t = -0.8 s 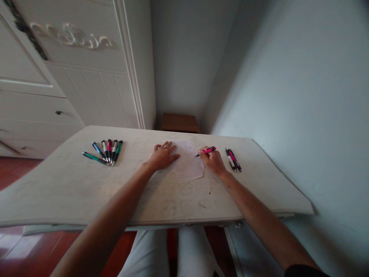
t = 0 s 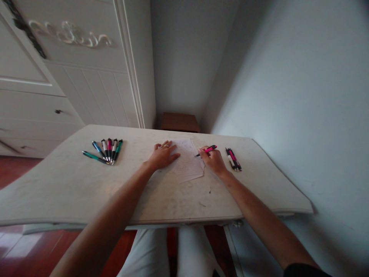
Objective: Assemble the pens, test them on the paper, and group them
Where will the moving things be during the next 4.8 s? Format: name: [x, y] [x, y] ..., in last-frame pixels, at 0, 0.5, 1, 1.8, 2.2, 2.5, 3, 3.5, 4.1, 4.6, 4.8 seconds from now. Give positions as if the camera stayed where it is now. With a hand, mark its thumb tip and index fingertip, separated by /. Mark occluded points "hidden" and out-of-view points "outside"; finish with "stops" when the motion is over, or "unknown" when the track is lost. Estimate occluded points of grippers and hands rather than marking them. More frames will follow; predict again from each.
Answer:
pink pen with black grip: [206, 151] [206, 150] [207, 151] [210, 148] [209, 149] [201, 147] [184, 152] stops
left hand: [178, 154]/[177, 147] [178, 154]/[177, 147] [178, 154]/[176, 147] [175, 146]/[175, 139] [164, 146]/[170, 143] [169, 149]/[172, 147] [169, 149]/[172, 146] [172, 151]/[173, 145] stops
right hand: [200, 150]/[198, 155] [200, 149]/[198, 154] [200, 150]/[199, 156] [203, 147]/[200, 142] [201, 148]/[199, 145] [191, 149]/[190, 152] [176, 155]/[175, 157] stops

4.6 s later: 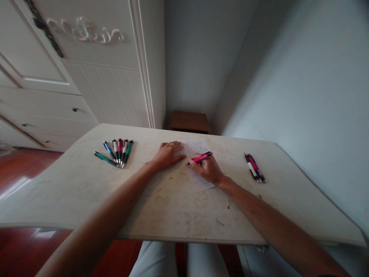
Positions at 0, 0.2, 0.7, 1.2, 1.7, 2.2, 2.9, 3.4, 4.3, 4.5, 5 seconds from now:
pink pen with black grip: [199, 158] [197, 159] [198, 158] [200, 156] [199, 158] [198, 158] [200, 158] [211, 154] [234, 143] [236, 143] [234, 147]
right hand: [191, 161]/[188, 164] [190, 161]/[187, 164] [190, 161]/[188, 164] [192, 159]/[190, 162] [191, 160]/[188, 163] [190, 160]/[187, 162] [191, 160]/[189, 162] [201, 153]/[197, 153] [235, 131]/[230, 142] [241, 128]/[238, 136] [249, 128]/[229, 133]

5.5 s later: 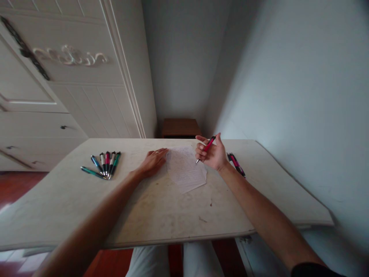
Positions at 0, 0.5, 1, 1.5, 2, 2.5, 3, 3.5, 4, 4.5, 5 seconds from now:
pink pen with black grip: [206, 149] [206, 149] [205, 150] [209, 142] [240, 139] [244, 153] [242, 161] [243, 163] [240, 163] stops
right hand: [218, 132]/[199, 136] [216, 134]/[200, 137] [209, 135]/[194, 140] [211, 132]/[206, 132] [240, 130]/[237, 132] [240, 147]/[238, 145] [237, 155]/[238, 156] [238, 156]/[240, 158] [237, 157]/[239, 159] [237, 157]/[239, 159] [236, 154]/[240, 158]

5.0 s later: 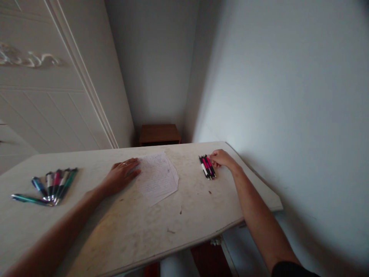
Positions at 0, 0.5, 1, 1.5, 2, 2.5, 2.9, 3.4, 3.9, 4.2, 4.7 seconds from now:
green pen with black grip: [67, 185] [67, 185] [68, 184] [70, 183] [101, 165] [164, 193] [162, 193] [165, 185] [156, 173] stops
left hand: [139, 170]/[140, 162] [137, 169]/[140, 161] [98, 164]/[101, 160] [72, 177]/[74, 179] [94, 156]/[98, 160] [143, 166]/[142, 166] [146, 179]/[145, 179] [140, 172]/[124, 182] [163, 198]/[158, 190] [155, 184]/[149, 190] [151, 180]/[150, 181]
right hand: [208, 157]/[211, 161] [200, 150]/[204, 158] [171, 179]/[183, 184] [171, 184]/[183, 187] [170, 185]/[183, 189] [168, 185]/[179, 189] [167, 199]/[169, 195] [168, 184]/[171, 187] [159, 178]/[161, 181] [158, 173]/[160, 172] [176, 158]/[175, 171]

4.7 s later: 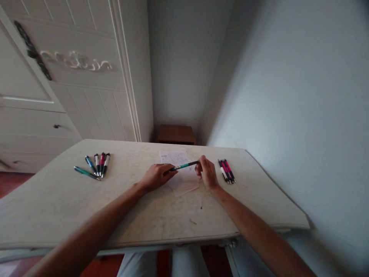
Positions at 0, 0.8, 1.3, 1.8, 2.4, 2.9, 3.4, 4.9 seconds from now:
left hand: [176, 173]/[175, 174] [172, 166]/[171, 165] [169, 166]/[170, 170] [167, 159]/[163, 171] [165, 156]/[161, 170] [165, 157]/[160, 170] [165, 156]/[160, 169] [166, 156]/[162, 171]
right hand: [203, 156]/[198, 168] [199, 156]/[203, 169] [200, 159]/[201, 173] [198, 164]/[198, 176] [194, 164]/[193, 165] [197, 162]/[194, 163] [191, 165]/[193, 167] [194, 165]/[197, 165]

